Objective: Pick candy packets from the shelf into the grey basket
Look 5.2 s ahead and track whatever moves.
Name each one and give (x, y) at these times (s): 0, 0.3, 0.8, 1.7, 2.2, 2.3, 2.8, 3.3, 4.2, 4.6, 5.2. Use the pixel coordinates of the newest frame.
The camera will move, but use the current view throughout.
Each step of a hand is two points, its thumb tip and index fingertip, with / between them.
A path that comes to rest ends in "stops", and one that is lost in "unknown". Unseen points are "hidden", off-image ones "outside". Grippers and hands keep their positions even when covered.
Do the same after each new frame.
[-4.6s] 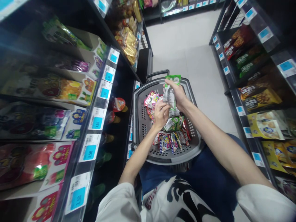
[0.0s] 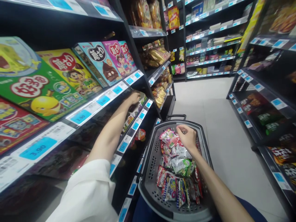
green gummy candy packet: (180, 152) (180, 152) (180, 152) (182, 155) (185, 153) (183, 151) (185, 149) (185, 149) (185, 149) (184, 148) (187, 144)
right hand: (177, 128)/(176, 128) (177, 128)/(176, 128) (184, 132)/(182, 132) (190, 156)/(189, 156) (186, 154)/(186, 147) (186, 151)/(186, 146) (190, 142)/(191, 141) (189, 142)/(189, 140) (189, 143)/(190, 141) (189, 141)/(190, 139) (193, 135)/(197, 134)

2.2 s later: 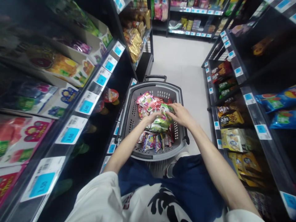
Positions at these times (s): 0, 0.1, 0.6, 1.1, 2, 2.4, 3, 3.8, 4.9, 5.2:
green gummy candy packet: (166, 112) (165, 110) (167, 107) (167, 107) (167, 107) (167, 106) (170, 102) (167, 102) (171, 105) (170, 105)
left hand: (163, 116)/(167, 116) (165, 116)/(168, 115) (170, 119)/(170, 114) (169, 122)/(169, 114) (169, 122)/(169, 114) (169, 119)/(168, 109) (164, 111)/(165, 104) (167, 110)/(167, 109) (170, 116)/(170, 114) (171, 118)/(171, 115)
right hand: (167, 112)/(167, 107) (167, 110)/(167, 106) (172, 101)/(173, 101) (171, 101)/(171, 100) (171, 102)/(171, 101) (171, 100)/(171, 99) (176, 94)/(179, 94) stops

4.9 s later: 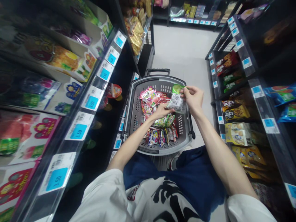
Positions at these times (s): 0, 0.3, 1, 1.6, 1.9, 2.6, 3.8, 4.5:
green gummy candy packet: (177, 99) (176, 100) (175, 102) (177, 99) (176, 100) (174, 101) (169, 106) (166, 102)
left hand: (176, 111)/(175, 109) (176, 113)/(176, 110) (176, 114)/(172, 110) (170, 110)/(171, 113) (173, 112)/(173, 115) (172, 113)/(173, 116) (167, 99)/(168, 108) (175, 107)/(171, 101)
right hand: (184, 88)/(183, 88) (183, 88)/(182, 88) (182, 85)/(182, 92) (183, 95)/(185, 89) (182, 96)/(182, 89) (180, 95)/(178, 91) (173, 97)/(173, 97) (171, 93)/(171, 96)

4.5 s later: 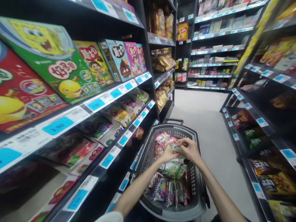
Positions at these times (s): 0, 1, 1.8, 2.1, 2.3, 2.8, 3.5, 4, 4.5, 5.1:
green gummy candy packet: (175, 149) (149, 91) (142, 93) hidden hidden hidden hidden hidden hidden hidden
left hand: (184, 156)/(181, 148) (149, 93)/(150, 89) (147, 93)/(144, 93) unknown
right hand: (179, 142)/(180, 144) (189, 157)/(191, 149) (189, 156)/(191, 149) (188, 156)/(190, 148) (186, 156)/(191, 148) (187, 155)/(190, 148) (187, 155)/(190, 148) (187, 155)/(191, 148) (190, 155)/(191, 147) (187, 154)/(191, 147)

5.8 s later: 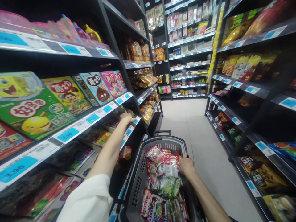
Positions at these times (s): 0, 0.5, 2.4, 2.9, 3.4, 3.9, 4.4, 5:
red and white gummy candy packet: (170, 168) (170, 168) (162, 165) (155, 175) (164, 160) (165, 158) (166, 156) (167, 154)
left hand: (137, 119)/(130, 116) (146, 116)/(144, 112) (164, 158)/(164, 158) unknown
right hand: (177, 167)/(181, 157) (178, 169)/(181, 160) (180, 169)/(182, 162) (160, 165)/(159, 165) (171, 152)/(171, 154) (167, 153)/(172, 150) (169, 150)/(173, 150) (171, 146)/(176, 148)

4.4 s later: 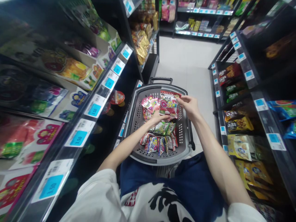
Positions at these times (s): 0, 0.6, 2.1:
right hand: (175, 98)/(178, 99) (178, 94)/(181, 98) (181, 91)/(184, 96)

